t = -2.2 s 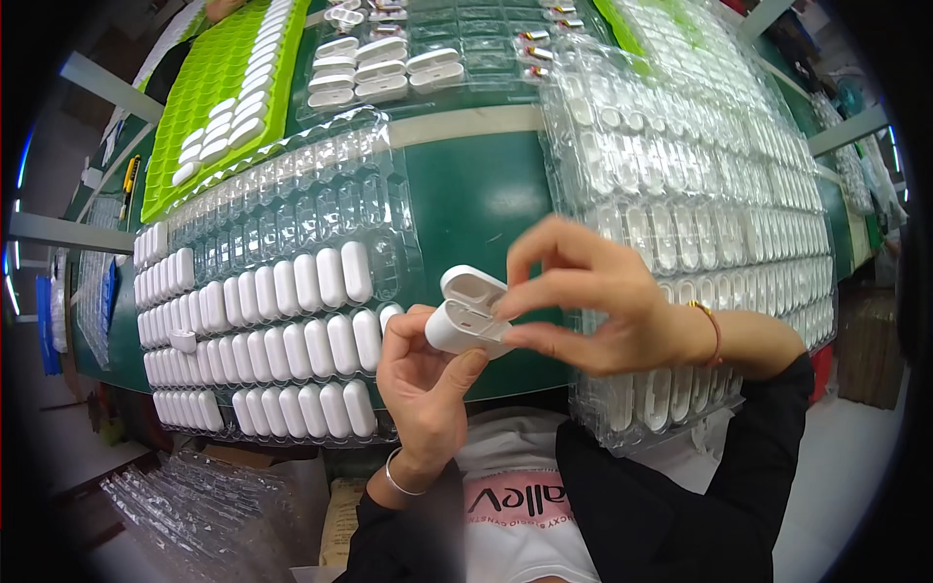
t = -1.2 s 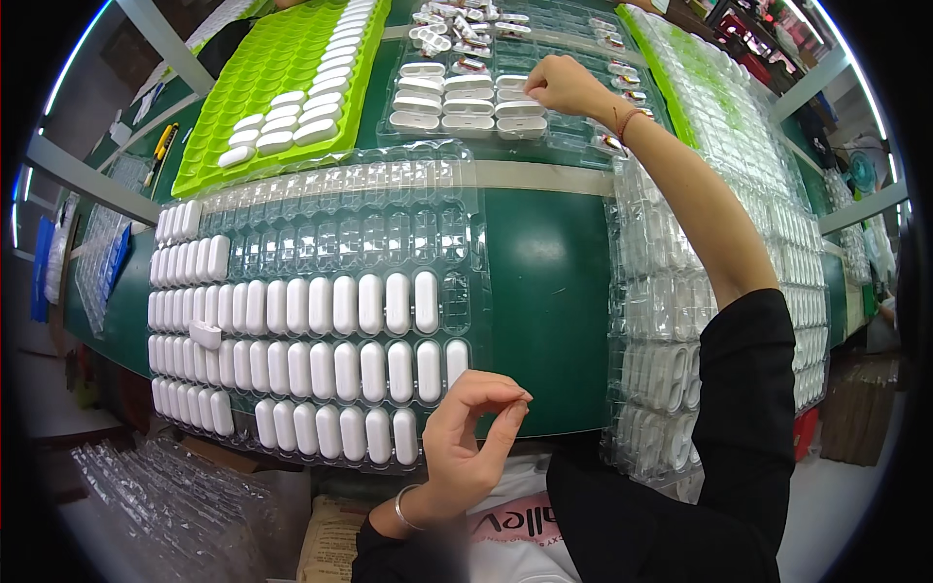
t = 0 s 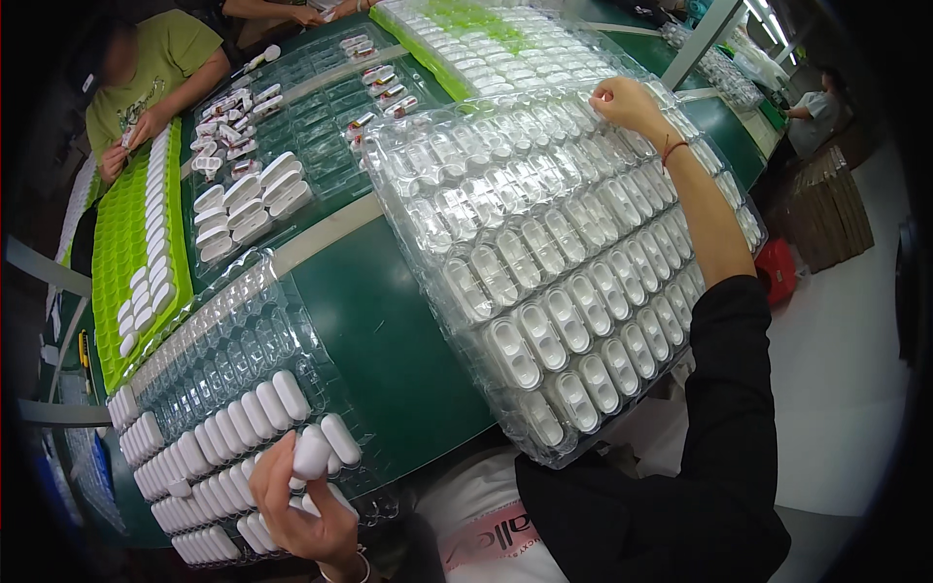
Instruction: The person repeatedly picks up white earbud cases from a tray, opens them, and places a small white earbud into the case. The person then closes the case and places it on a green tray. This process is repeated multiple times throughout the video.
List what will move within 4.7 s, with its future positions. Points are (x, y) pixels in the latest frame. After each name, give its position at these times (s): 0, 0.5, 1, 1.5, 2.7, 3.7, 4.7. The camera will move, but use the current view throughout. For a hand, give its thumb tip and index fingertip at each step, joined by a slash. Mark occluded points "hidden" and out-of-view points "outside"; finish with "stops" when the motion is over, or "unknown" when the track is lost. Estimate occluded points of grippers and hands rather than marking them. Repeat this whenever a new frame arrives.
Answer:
white earbud case body: (311, 455) (364, 449) (390, 440) (422, 434) (376, 427) (359, 413) (375, 419)
white earbud case lid: hidden (601, 86) (558, 115) (539, 170) (384, 365) stops
left hand: (307, 464)/(284, 450) (378, 449)/(343, 435) (406, 446)/(371, 429) (430, 443)/(403, 424) (392, 443)/(354, 406) (359, 429)/(332, 391) (383, 436)/(342, 395)
right hand: (594, 103)/(602, 102) (592, 95)/(600, 97) (535, 121)/(535, 118) (545, 178)/(531, 167) (412, 393)/(378, 371) (401, 391)/(369, 366) (406, 393)/(375, 375)

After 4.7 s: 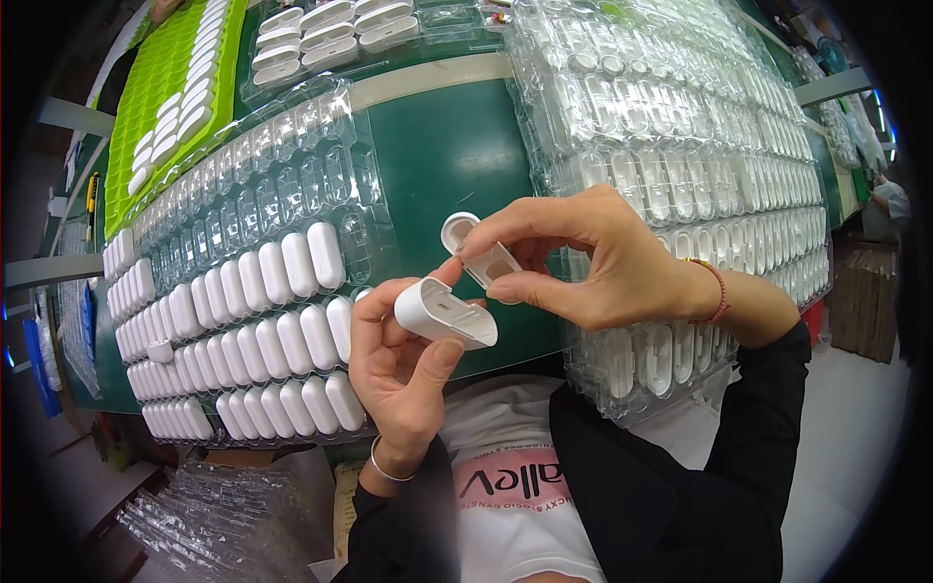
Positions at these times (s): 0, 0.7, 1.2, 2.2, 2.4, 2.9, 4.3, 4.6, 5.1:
white earbud case body: (445, 315) (434, 309) (448, 295) (466, 318) (458, 314) (449, 312) outside stops
white earbud case lid: (481, 254) (476, 251) (477, 259) (478, 272) (468, 269) (448, 269) outside stops
white earbud case body: (160, 351) (160, 351) (160, 351) (160, 351) (160, 351) (160, 351) hidden (159, 339) (223, 331)
left hand: (452, 340)/(404, 272) (438, 336)/(400, 271) (446, 321)/(413, 259) (483, 349)/(447, 300) (471, 343)/(438, 288) (462, 336)/(420, 297) (171, 365)/(161, 360) (165, 336)/(149, 341) (227, 359)/(181, 315)
right hand: (502, 292)/(472, 256) (501, 293)/(473, 258) (497, 287)/(470, 261) (508, 291)/(488, 281) (499, 291)/(482, 282) (486, 312)/(458, 284) outside (627, 94)/(609, 80) (726, 88)/(712, 72)

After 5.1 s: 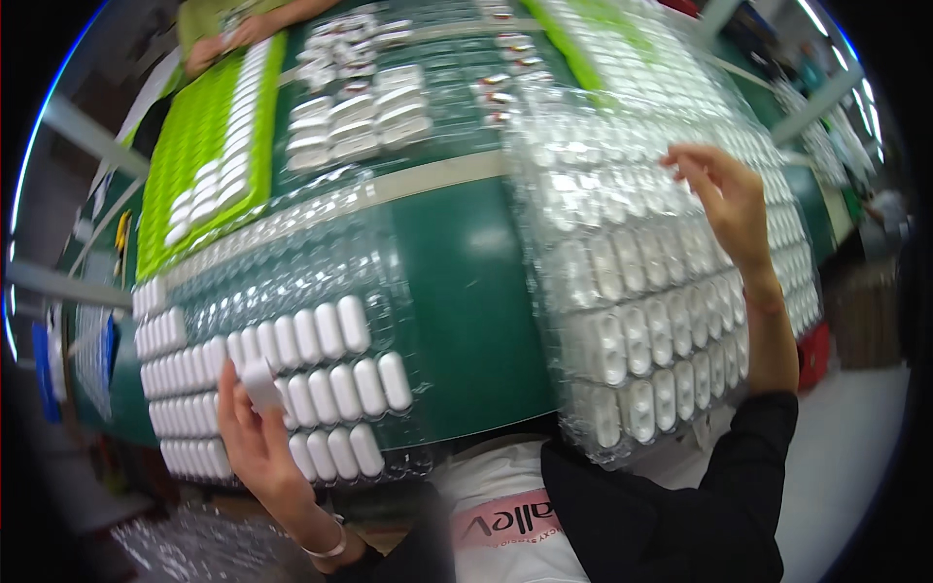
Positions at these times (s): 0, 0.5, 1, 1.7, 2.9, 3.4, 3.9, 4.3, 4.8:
white earbud case body: (261, 385) (496, 398) (487, 381) (464, 364) (458, 368) (465, 367) (484, 365) (487, 363) (487, 381)
white earbud case lid: hidden (717, 227) (675, 220) (504, 317) (501, 325) (500, 329) (497, 331) (496, 329) (489, 344)
left hand: (267, 407)/(227, 366) (506, 414)/(474, 362) (499, 399)/(461, 342) (466, 381)/(424, 326) (467, 384)/(430, 333) (472, 385)/(442, 338) (487, 383)/(464, 338) (495, 384)/(467, 346) (501, 400)/(471, 368)
right hand: (685, 163)/(672, 150) (720, 223)/(729, 231) (674, 237)/(673, 233) (523, 341)/(501, 310) (520, 342)/(499, 320) (515, 347)/(496, 327) (520, 348)/(499, 336) (522, 349)/(505, 340) (524, 354)/(509, 353)

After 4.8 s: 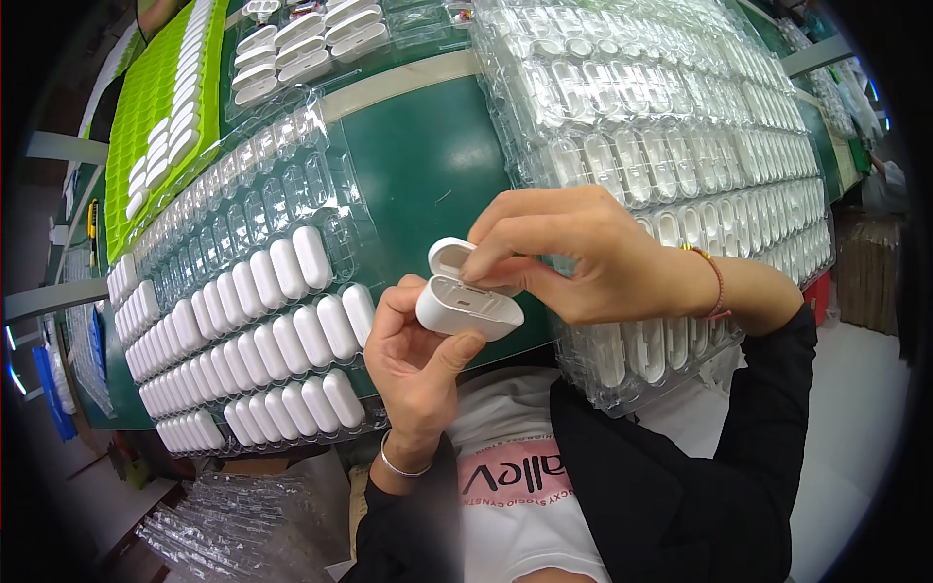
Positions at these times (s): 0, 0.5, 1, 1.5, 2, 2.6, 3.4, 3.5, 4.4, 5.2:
white earbud case body: (468, 310) (414, 328) (385, 46) outside outside outside stops
white earbud case lid: (466, 264) (397, 280) (384, 6) outside outside outside stops
white earbud case body: (147, 300) (147, 300) (147, 300) (147, 300) (147, 300) (147, 300) (116, 292) (123, 357) (398, 376) (390, 378)
left hand: (485, 335)/(446, 295) (420, 346)/(383, 311) (324, 371)/(318, 348) (242, 442)/(293, 431) (255, 406)/(301, 425) (220, 387)/(234, 383) (123, 311)/(106, 302) (133, 361)/(109, 354) (429, 391)/(342, 348) (428, 392)/(328, 351)
right hand: (511, 275)/(492, 275) (434, 320)/(412, 298) (446, 50)/(432, 35) outside outside outside (733, 78)/(728, 71) (732, 101)/(730, 99) (635, 302)/(628, 252) (622, 280)/(612, 270)

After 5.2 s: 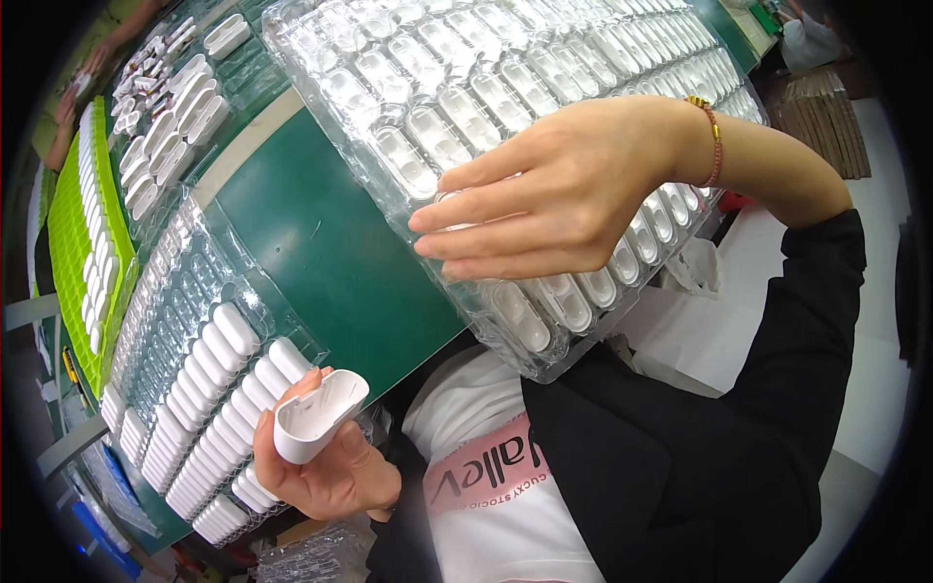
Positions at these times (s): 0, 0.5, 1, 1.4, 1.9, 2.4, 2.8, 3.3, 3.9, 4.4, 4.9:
white earbud case body: (319, 415) (316, 421) (306, 351) (277, 366) (285, 349) (274, 356) (286, 348) (280, 352) (295, 336) stops
white earbud case lid: (461, 220) (456, 209) (306, 239) (297, 306) (307, 298) (308, 300) (306, 295) (304, 297) (301, 293) stops
left hand: (336, 421)/(247, 412) (336, 424)/(253, 412) (320, 363)/(267, 319) (309, 383)/(249, 344) (324, 361)/(258, 328) (299, 371)/(250, 330) (312, 364)/(260, 325) (299, 369)/(261, 328) (310, 356)/(275, 311) stops
right hand: (493, 241)/(475, 236) (504, 258)/(486, 247) (328, 281)/(328, 239) (326, 318)/(296, 299) (332, 309)/(300, 290) (337, 309)/(297, 292) (340, 305)/(290, 294) (333, 308)/(293, 291) (334, 298)/(291, 292) (319, 305)/(281, 295) (313, 300)/(279, 291)

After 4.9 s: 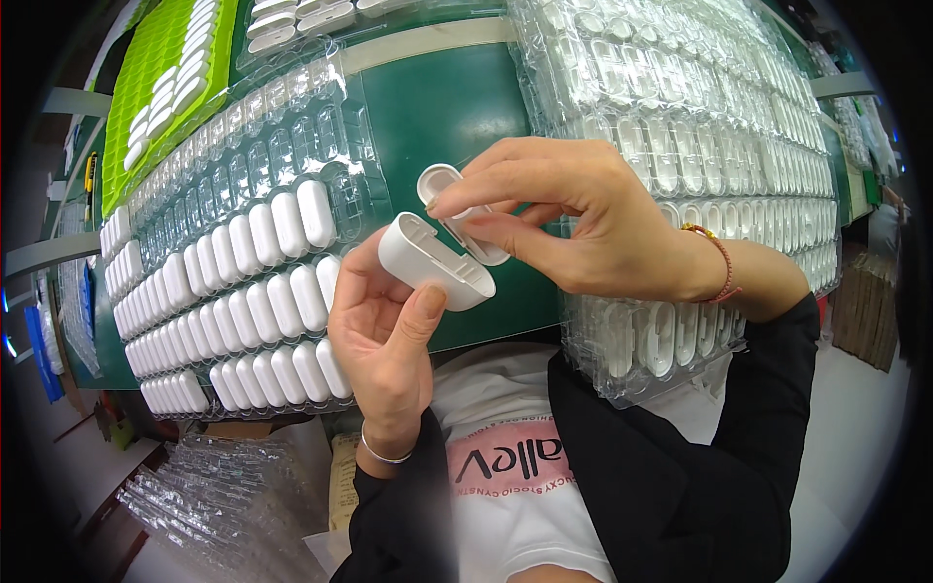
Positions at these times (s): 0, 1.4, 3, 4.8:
white earbud case body: (434, 262) (416, 267) (419, 272) (436, 268)
left hand: (427, 292)/(398, 224) (411, 294)/(371, 227) (423, 296)/(370, 235) (438, 295)/(396, 237)
right hand: (476, 231)/(444, 202) (481, 253)/(443, 203) (486, 251)/(443, 208) (478, 250)/(452, 224)

